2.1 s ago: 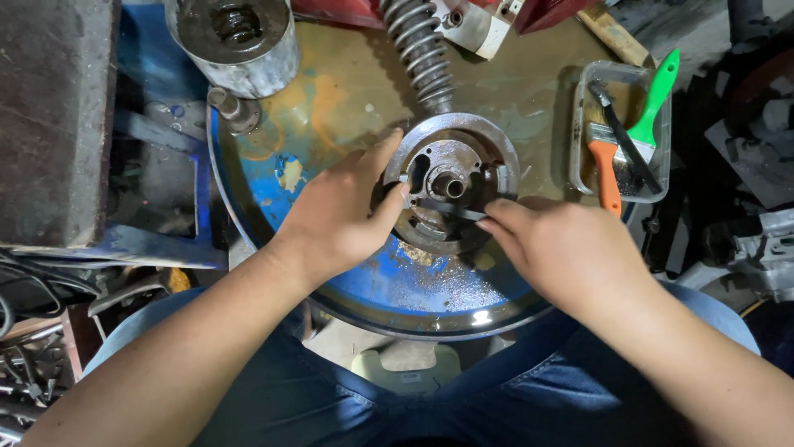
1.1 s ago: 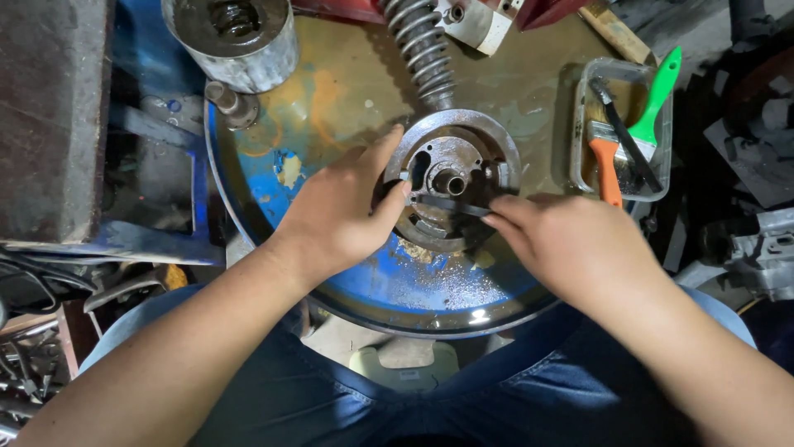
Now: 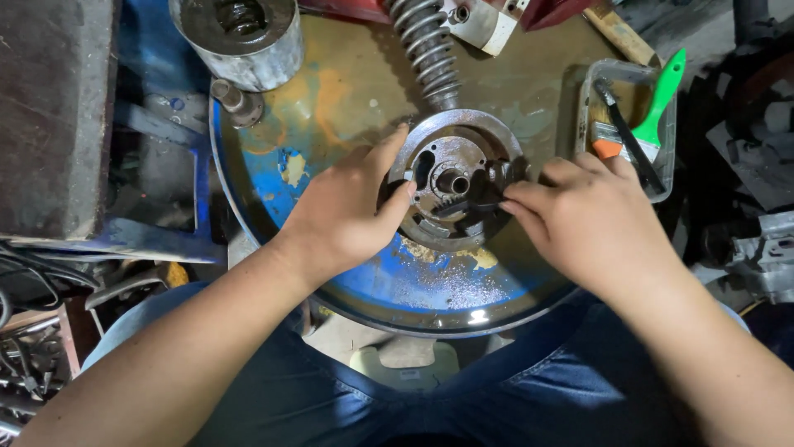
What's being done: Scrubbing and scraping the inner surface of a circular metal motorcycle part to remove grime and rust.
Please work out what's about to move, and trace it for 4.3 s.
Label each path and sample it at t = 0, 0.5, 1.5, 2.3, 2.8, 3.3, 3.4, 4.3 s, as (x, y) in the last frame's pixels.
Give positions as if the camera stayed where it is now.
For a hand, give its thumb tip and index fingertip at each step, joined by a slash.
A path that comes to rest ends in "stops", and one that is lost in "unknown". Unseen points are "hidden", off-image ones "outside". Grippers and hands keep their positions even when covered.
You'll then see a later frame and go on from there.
small black wire brush: (489, 202) (498, 200) (500, 190) (481, 206) (481, 205) (470, 205) stops
right hand: (508, 210)/(512, 194) (511, 200)/(538, 203) (507, 190)/(539, 180) (480, 209)/(512, 194) (487, 210)/(530, 200) (484, 206)/(497, 191) (489, 214)/(510, 213) (488, 210)/(505, 201)

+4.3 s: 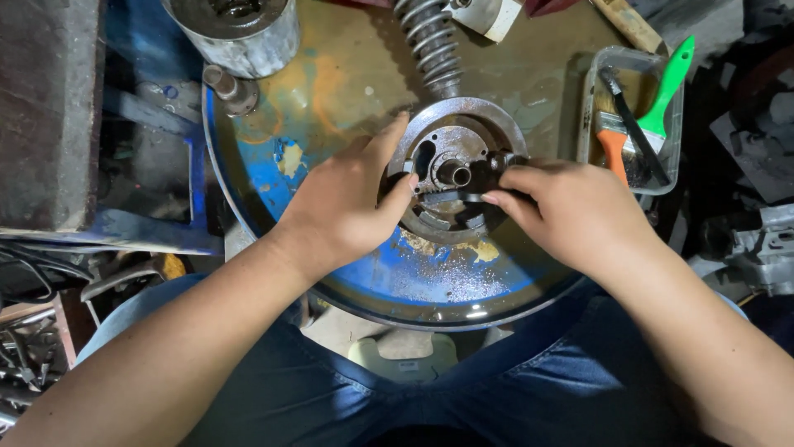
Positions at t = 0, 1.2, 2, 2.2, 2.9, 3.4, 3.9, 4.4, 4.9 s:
right hand: (490, 201)/(507, 193) (485, 206)/(498, 205) (496, 208)/(525, 212) (491, 211)/(504, 204) (491, 212)/(516, 209) (481, 207)/(511, 206) (481, 211)/(510, 203) (490, 215)/(516, 207) (492, 215)/(517, 209)

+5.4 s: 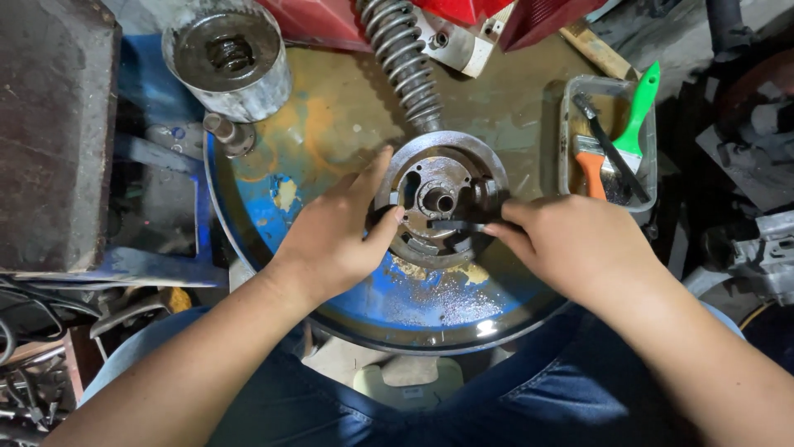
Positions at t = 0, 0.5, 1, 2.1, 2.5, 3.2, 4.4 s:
small black wire brush: (479, 227) (471, 230) (462, 227) stops
right hand: (494, 233)/(525, 236) (482, 235)/(504, 232) (472, 235)/(493, 220) (475, 234)/(499, 226) (473, 235)/(495, 227) (473, 238)/(497, 238) (476, 233)/(495, 229)

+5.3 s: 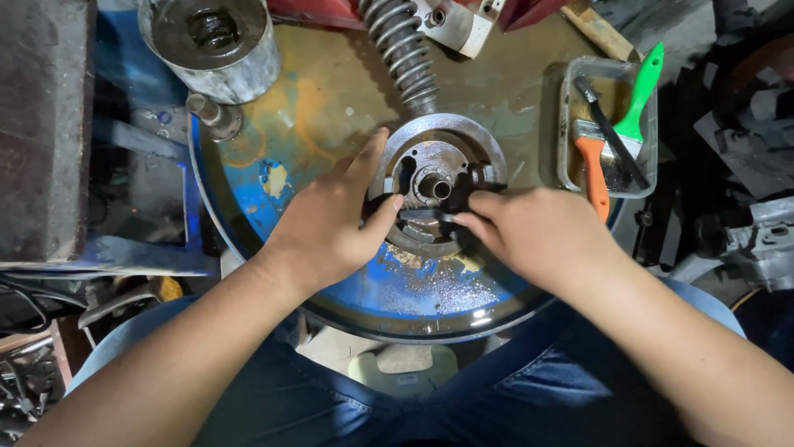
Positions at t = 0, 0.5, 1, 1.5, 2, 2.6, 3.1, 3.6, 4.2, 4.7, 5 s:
small black wire brush: (449, 217) (456, 221) (465, 221) (475, 207) (467, 210) (452, 210) (446, 206) (480, 165) (472, 150) (465, 162) (474, 153)
right hand: (459, 222)/(491, 222) (471, 225)/(501, 226) (479, 225)/(515, 228) (491, 208)/(513, 206) (481, 213)/(504, 203) (493, 237)/(458, 206) (488, 238)/(453, 200) (510, 176)/(500, 153) (497, 161)/(490, 144) (486, 175)/(474, 157) (504, 157)/(504, 150)

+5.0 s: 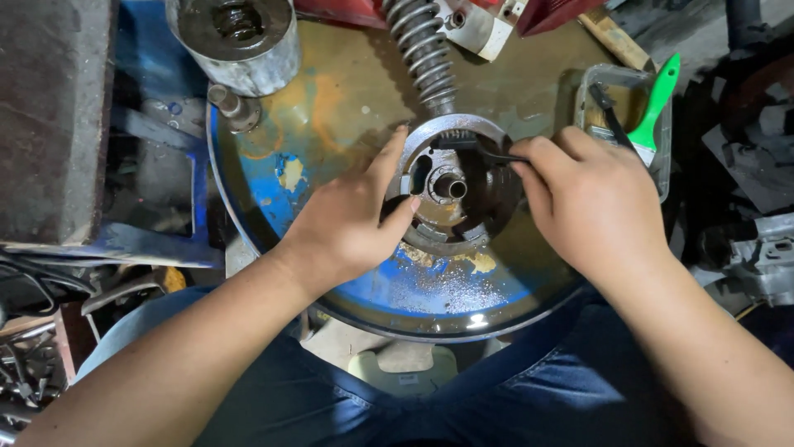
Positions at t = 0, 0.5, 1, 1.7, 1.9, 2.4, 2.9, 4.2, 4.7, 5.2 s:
small black wire brush: (490, 155) (482, 152) (477, 156) (484, 151) (467, 169) (463, 175) (463, 169) (469, 175) (479, 169) (485, 162)
right hand: (520, 160)/(521, 153) (508, 153)/(513, 146) (503, 152)/(514, 150) (509, 153)/(521, 144) (493, 175)/(499, 165) (482, 178)/(489, 171) (483, 174)/(480, 162) (493, 190)/(484, 168) (498, 180)/(496, 161) (503, 173)/(506, 156)

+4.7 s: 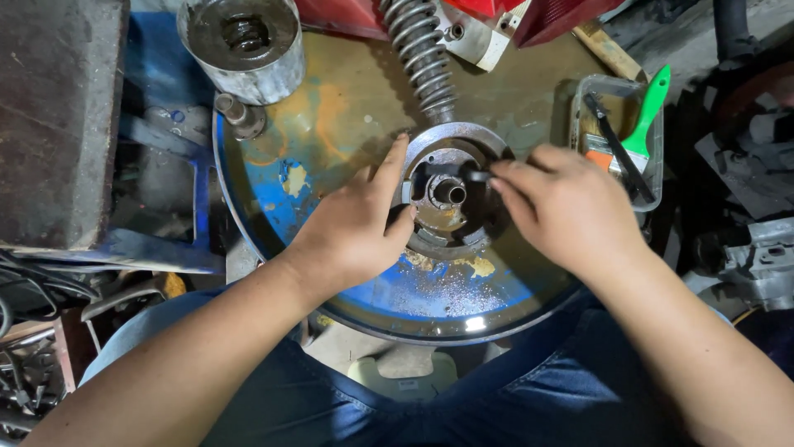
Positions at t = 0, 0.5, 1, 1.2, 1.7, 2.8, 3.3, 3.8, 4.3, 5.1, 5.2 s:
small black wire brush: (478, 175) (484, 168) (501, 155) (493, 166) (479, 180) (496, 156) (462, 177) (468, 168) (481, 165) (480, 162) (472, 165)
right hand: (497, 185)/(494, 167) (502, 178)/(504, 162) (523, 167)/(529, 157) (513, 179)/(520, 164) (491, 188)/(502, 183) (510, 165)/(541, 178) (472, 181)/(492, 175) (480, 175)/(482, 160) (505, 182)/(491, 159) (494, 166)/(511, 163) (483, 166)/(498, 165)

